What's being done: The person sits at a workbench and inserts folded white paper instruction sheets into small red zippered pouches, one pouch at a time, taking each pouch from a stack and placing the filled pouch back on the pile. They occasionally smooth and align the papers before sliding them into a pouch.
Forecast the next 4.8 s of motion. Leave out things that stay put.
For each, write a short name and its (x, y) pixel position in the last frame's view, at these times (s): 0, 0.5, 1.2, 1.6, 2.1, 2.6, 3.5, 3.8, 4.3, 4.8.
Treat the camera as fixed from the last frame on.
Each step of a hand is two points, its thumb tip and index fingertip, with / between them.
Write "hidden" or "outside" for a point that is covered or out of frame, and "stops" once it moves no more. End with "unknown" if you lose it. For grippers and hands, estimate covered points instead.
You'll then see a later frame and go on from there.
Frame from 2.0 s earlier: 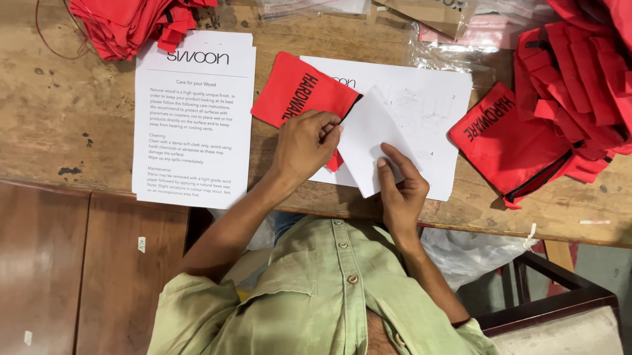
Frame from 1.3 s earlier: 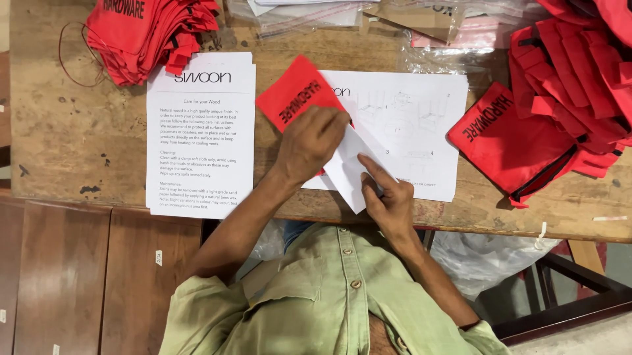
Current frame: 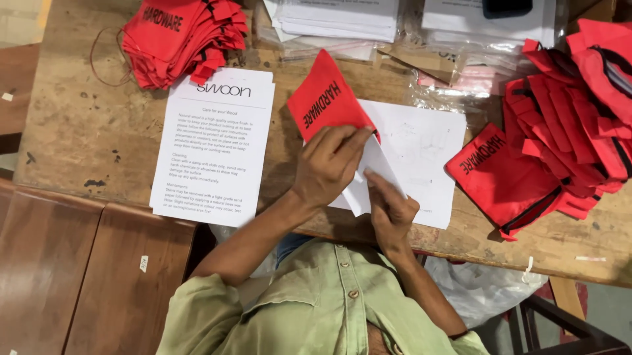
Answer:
red zippered HARDWARE pouch: (329, 101) (314, 104) (351, 91) (364, 80) (350, 78) (367, 84) (545, 58) outside outside hidden
folded white paper: (373, 176) (367, 173) (397, 151) (429, 123) hidden hidden hidden hidden hidden hidden
white assembly instruction sheet: (410, 158) (410, 158) (410, 158) (410, 158) (410, 158) (410, 158) (410, 158) (410, 158) (410, 158) (379, 143)
left hand: (362, 150)/(361, 125) (355, 146)/(362, 129) (360, 155)/(363, 139) (359, 153)/(364, 137) (351, 149)/(350, 132) (378, 154)/(379, 140) (380, 170)/(392, 158) (375, 176)/(384, 165) (372, 204)/(379, 178) (367, 187)/(367, 181)
right hand: (373, 184)/(374, 169) (366, 185)/(357, 182) (403, 144)/(407, 130) (408, 143)/(414, 114) unknown

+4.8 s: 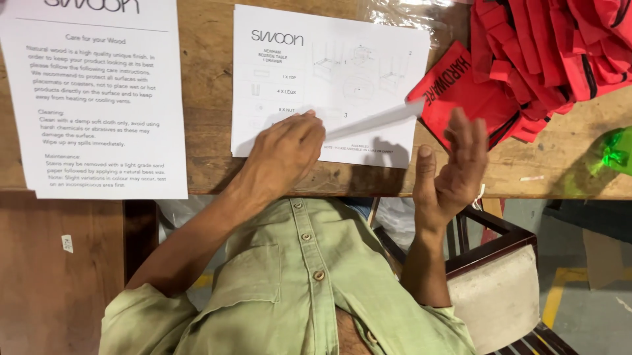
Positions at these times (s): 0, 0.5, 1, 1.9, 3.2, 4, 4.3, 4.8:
white assembly instruction sheet: (336, 99) (249, 136) (290, 80) (348, 54) (185, 234) (303, 172) (370, 97) (368, 96)
white wood care sheet: (97, 89) (97, 89) (97, 89) (174, 107) (221, 138) (346, 83) (363, 59) (356, 66)
left hand: (315, 145)/(315, 137) (323, 220)/(331, 190) (189, 203)/(209, 159) (159, 179)/(159, 179) (179, 218)/(187, 200) (216, 178)/(192, 143) (226, 102)/(215, 90) (237, 92)/(226, 84)
right hand: (417, 148)/(454, 125) (360, 139)/(350, 105) (359, 111)/(365, 89) (391, 99)/(389, 89) (310, 104)/(288, 16) (407, 66)/(439, 10) (430, 77)/(443, 62) (406, 92)/(431, 54)

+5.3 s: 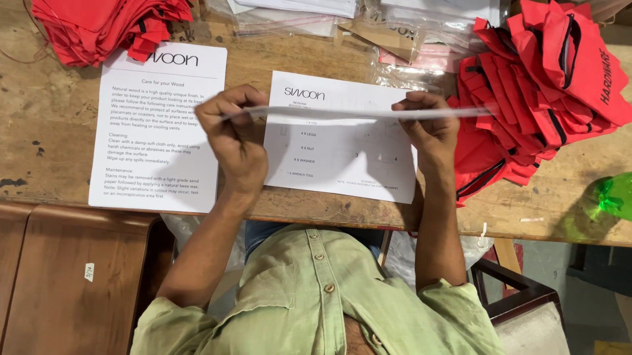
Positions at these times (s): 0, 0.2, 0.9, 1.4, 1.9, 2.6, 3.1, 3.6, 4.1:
white assembly instruction sheet: (355, 113) (330, 109) (337, 107) (315, 118) (301, 124) (305, 142) (322, 165) (320, 163) (322, 156)
left hand: (245, 107)/(239, 107) (235, 95)/(236, 88) (256, 103)/(242, 76) (256, 102)/(248, 80) (254, 100)/(266, 94) (266, 111)/(271, 107) (289, 127)/(268, 90) (285, 138)/(300, 114) (282, 134)/(302, 107)
right hand: (403, 117)/(411, 105) (410, 112)/(411, 109) (401, 125)/(400, 119) (364, 157)/(333, 131) (315, 188)/(297, 160) (308, 201)/(303, 148) (307, 153)/(319, 109) (327, 145)/(337, 108) (373, 202)/(378, 173)

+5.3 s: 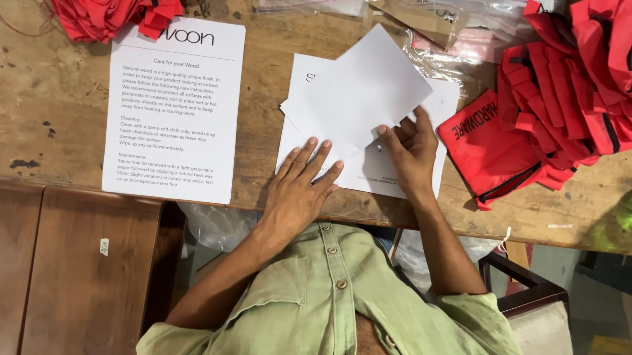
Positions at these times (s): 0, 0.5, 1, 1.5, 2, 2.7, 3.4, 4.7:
white assembly instruction sheet: (355, 97) (330, 115) (326, 114) (323, 115) (323, 111) (332, 120) (340, 137) (341, 138)
left hand: (337, 190)/(343, 164) (336, 186)/(338, 169) (337, 184)/(331, 161) (338, 183)/(336, 159) (348, 172)/(335, 155) (339, 154)/(381, 134) (355, 167)/(349, 102) (300, 131)/(314, 126)
right hand: (381, 127)/(401, 100) (380, 148)/(358, 120) (366, 148)/(350, 127) (361, 154)/(347, 131) (363, 150)/(349, 126) (397, 171)/(385, 140) (392, 182)/(390, 150) (366, 148)/(362, 137)

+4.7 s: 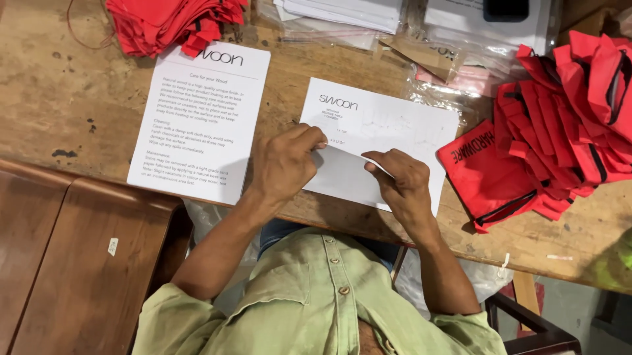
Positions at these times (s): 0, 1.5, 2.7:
white assembly instruction sheet: (346, 155) (388, 136) (380, 158)
red zippered HARDWARE pouch: (153, 12) outside (332, 119)
left hand: (309, 146)/(322, 142) (243, 46)/(244, 34) (367, 121)/(374, 112)
right hand: (368, 166)/(365, 156) (400, 146)/(452, 113) (387, 146)/(378, 145)

